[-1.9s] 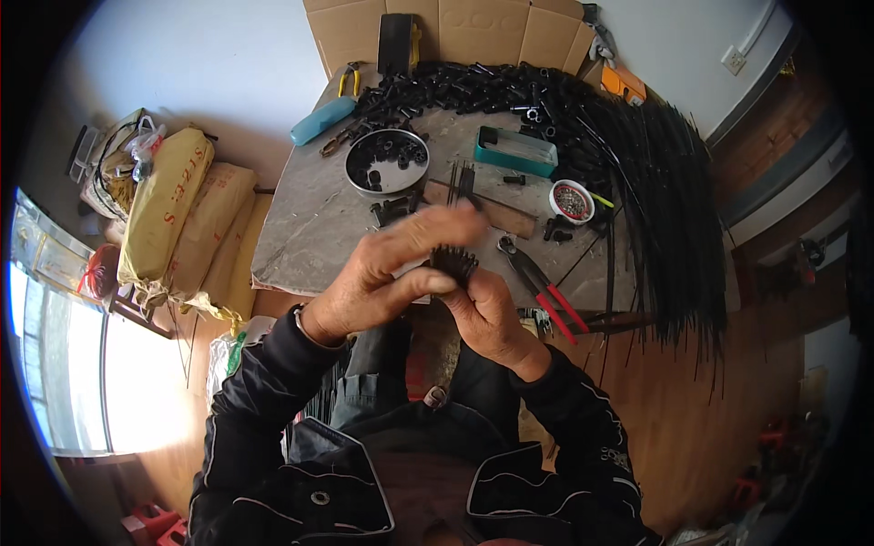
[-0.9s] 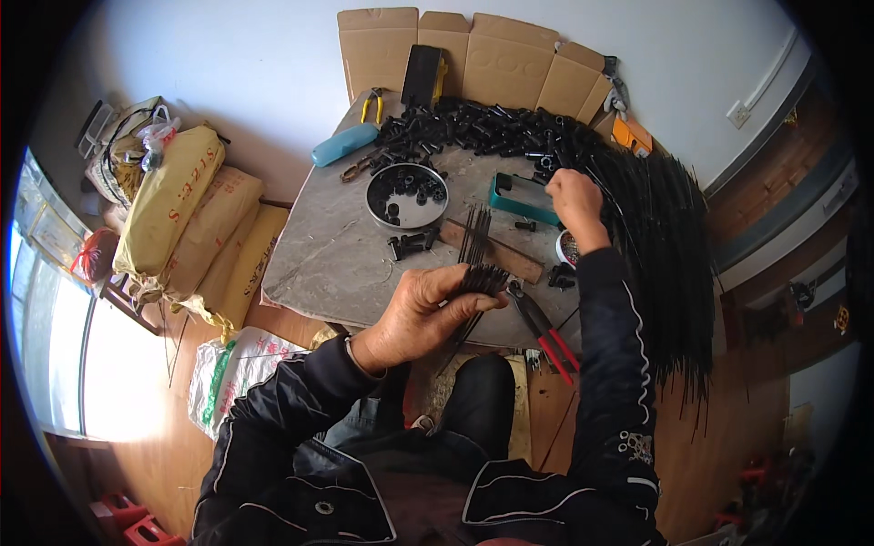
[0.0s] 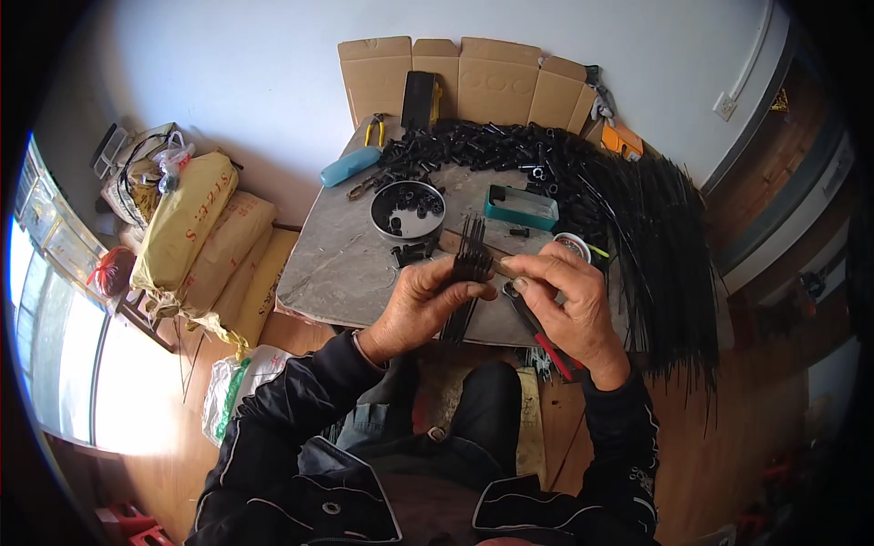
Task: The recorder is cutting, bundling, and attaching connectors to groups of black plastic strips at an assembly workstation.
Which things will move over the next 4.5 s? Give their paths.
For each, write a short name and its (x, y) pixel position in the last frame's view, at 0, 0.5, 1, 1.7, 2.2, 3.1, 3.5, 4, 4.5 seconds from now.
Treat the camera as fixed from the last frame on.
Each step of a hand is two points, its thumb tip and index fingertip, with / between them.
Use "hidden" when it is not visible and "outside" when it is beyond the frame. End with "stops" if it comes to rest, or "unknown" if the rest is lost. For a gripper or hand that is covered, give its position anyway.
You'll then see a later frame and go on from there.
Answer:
bundle of thin black ribs: (471, 266) (476, 271) (477, 267) (479, 268) (480, 273) (475, 276) (473, 275) (474, 295) (485, 286)
left hand: (479, 289)/(489, 277) (485, 296)/(498, 278) (485, 292)/(502, 274) (488, 290)/(502, 277) (489, 296)/(504, 281) (480, 304)/(496, 288) (480, 301)/(500, 286) (483, 342)/(489, 290) (479, 346)/(478, 282)
right hand: (523, 283)/(511, 263) (532, 278)/(516, 262) (525, 278)/(517, 261) (533, 271)/(523, 259) (538, 272)/(528, 257) (492, 284)/(510, 269) (487, 279)/(513, 263) (467, 265)/(472, 254) (544, 186)/(540, 189)

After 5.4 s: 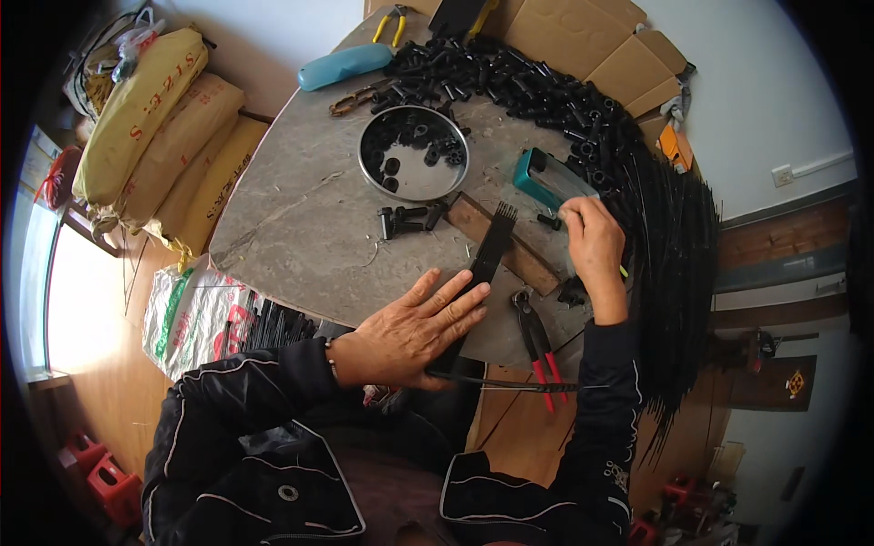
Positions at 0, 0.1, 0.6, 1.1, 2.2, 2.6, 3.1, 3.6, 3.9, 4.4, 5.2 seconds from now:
thin metal wire: hidden hidden (544, 411) (539, 419) (544, 417) (549, 413) (550, 399) (551, 396) (550, 396) (544, 396) (534, 394)
right hand: (570, 210)/(571, 208) (580, 197)/(582, 195) (576, 187)/(577, 186) (576, 189)/(581, 191) (540, 244)/(534, 231) (531, 233)/(533, 229) (532, 224)/(534, 204) (554, 240)/(557, 235) (540, 238)/(539, 231) (563, 190)/(567, 187) (582, 204)/(582, 200)

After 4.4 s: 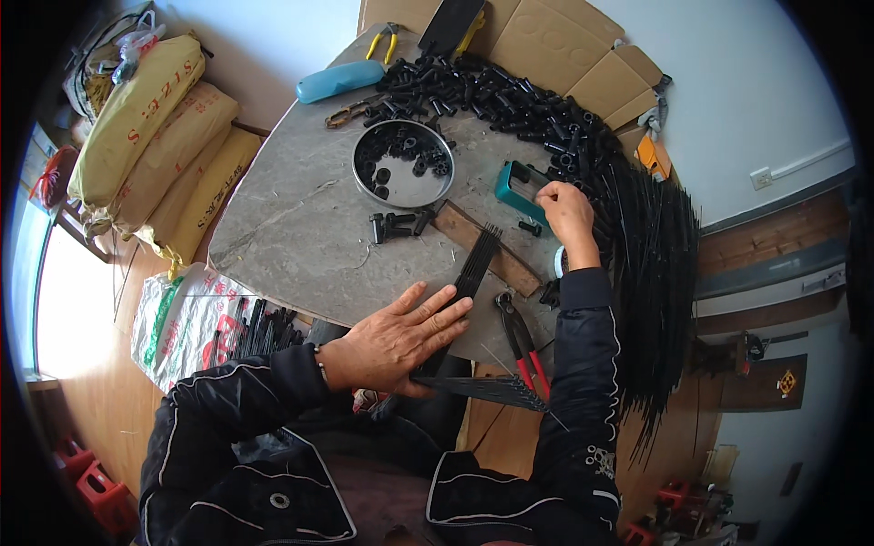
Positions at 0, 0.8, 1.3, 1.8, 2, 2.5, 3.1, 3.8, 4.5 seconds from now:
bundle of thin black ribs: (468, 283) (467, 285) (466, 287) (465, 286) (466, 286) (467, 287) (450, 270) (420, 241) (380, 429)
thin metal wire: hidden (542, 191) (512, 249) (506, 243) (502, 238) (499, 238) (497, 237) hidden hidden
right hand: (542, 197)/(545, 194) (559, 209)/(559, 205) (538, 256)/(531, 249) (534, 250)/(526, 243) (529, 243)/(520, 238) (525, 245)/(519, 240) (521, 240)/(516, 235) (465, 291)/(460, 268) (397, 455)/(392, 447)

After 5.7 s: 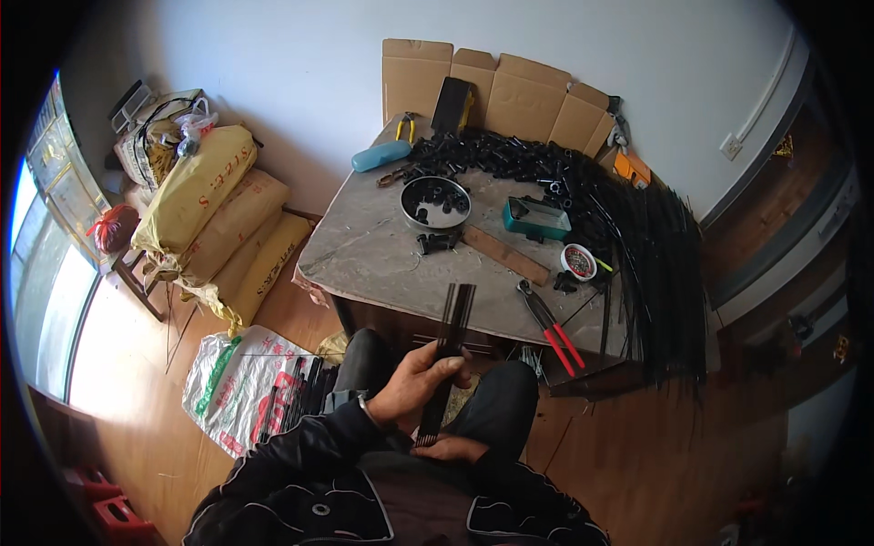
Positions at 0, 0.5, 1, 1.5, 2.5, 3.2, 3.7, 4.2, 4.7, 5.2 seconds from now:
bundle of thin black ribs: (447, 362) (481, 394) (467, 407) (467, 406) (488, 373) (486, 374) (482, 386) (460, 391) stops
thin metal wire: hidden hidden (492, 358) hidden hidden hidden hidden (479, 350) stops
black plastic tube connector: hidden hidden hidden hidden hidden hidden (517, 215) (445, 321) (441, 313) (443, 312)
left hand: (460, 362)/(468, 358) (508, 363)/(516, 379) (490, 370)/(501, 349) (485, 372)/(501, 357) (501, 156)/(507, 148) (470, 174)/(462, 166) (521, 241)/(526, 234) (460, 325)/(467, 327) (459, 321)/(462, 321) (463, 321)/(469, 321)
right hand: (413, 453)/(412, 450) (626, 352)/(576, 304) (518, 366)/(516, 362) (489, 410)/(480, 393) (475, 376)/(463, 366) (476, 371)/(464, 363) (482, 369)/(470, 359) (464, 369)/(455, 365) (457, 372)/(452, 362) (458, 372)/(451, 371)

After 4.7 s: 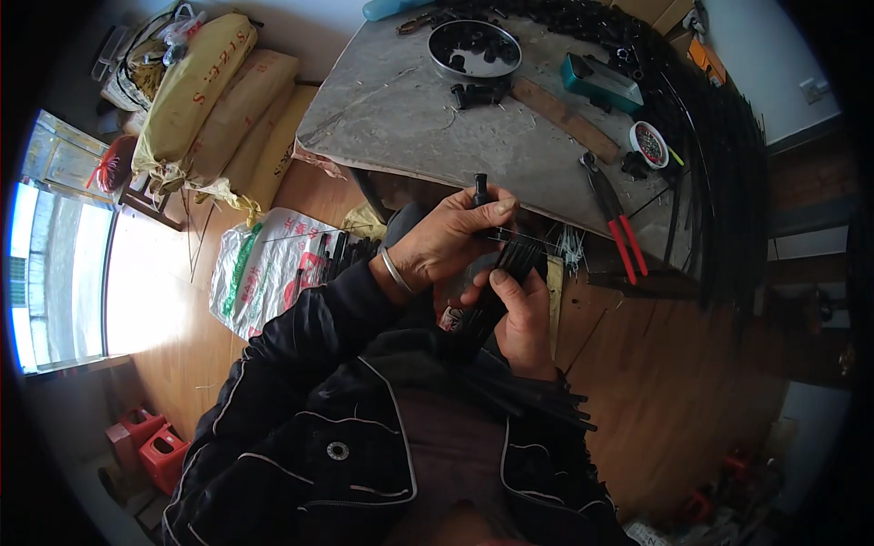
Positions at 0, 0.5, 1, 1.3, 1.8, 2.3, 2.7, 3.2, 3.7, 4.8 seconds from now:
black plastic tube connector: (481, 191) (484, 191) (484, 188) (475, 187) (458, 214) (462, 213) (459, 218) (459, 225) (513, 176) (509, 194)
left hand: (505, 205)/(508, 203) (511, 205)/(518, 205) (514, 205)/(519, 205) (503, 198)/(514, 204) (492, 243)/(495, 225) (486, 243)/(490, 225) (484, 243)/(485, 227) (489, 248)/(489, 239) (515, 168)/(534, 179) (507, 193)/(528, 191)
right hand: (498, 272)/(492, 257) (500, 274)/(490, 269) (497, 270)/(491, 264) (490, 269)/(487, 256) (491, 268)/(490, 251) (476, 274)/(471, 274) (474, 276)/(465, 278) (482, 265)/(498, 231) (482, 257)/(492, 234) (488, 255)/(487, 250)

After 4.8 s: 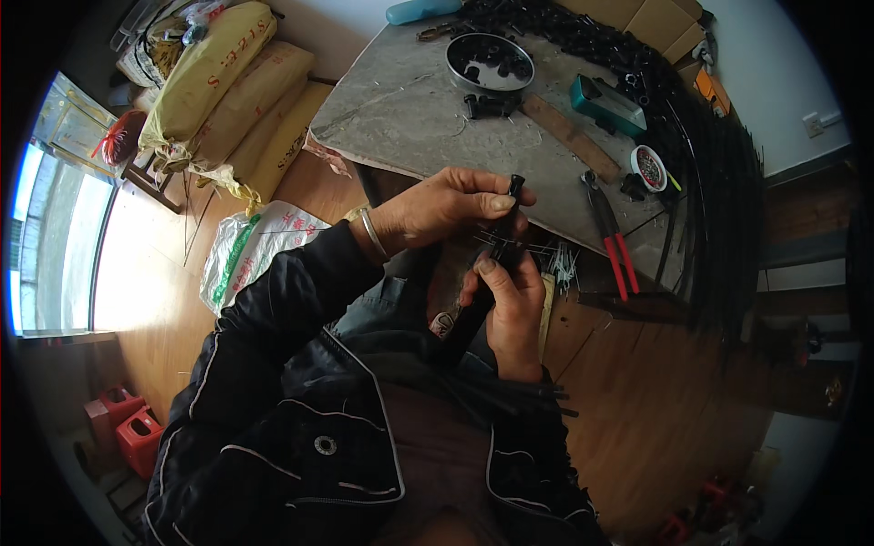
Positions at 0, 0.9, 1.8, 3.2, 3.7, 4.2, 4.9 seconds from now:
bundle of thin black ribs: (475, 307) (477, 296) (487, 307) (471, 273) (466, 269) (464, 266) (473, 282)
black plastic tube connector: (512, 202) (500, 207) (515, 222) (516, 204) (510, 200) (505, 203) (517, 229)
left hand: (510, 201)/(529, 201) (491, 252)/(498, 222) (498, 257)/(517, 235) (505, 246)/(511, 220) (505, 244)/(510, 221) (495, 234)/(502, 217) (508, 256)/(521, 240)
right hand: (487, 260)/(486, 255) (481, 262)/(482, 251) (495, 271)/(477, 244) (489, 258)/(487, 253) (478, 254)/(481, 265) (480, 257)/(478, 265) (491, 278)/(491, 280)

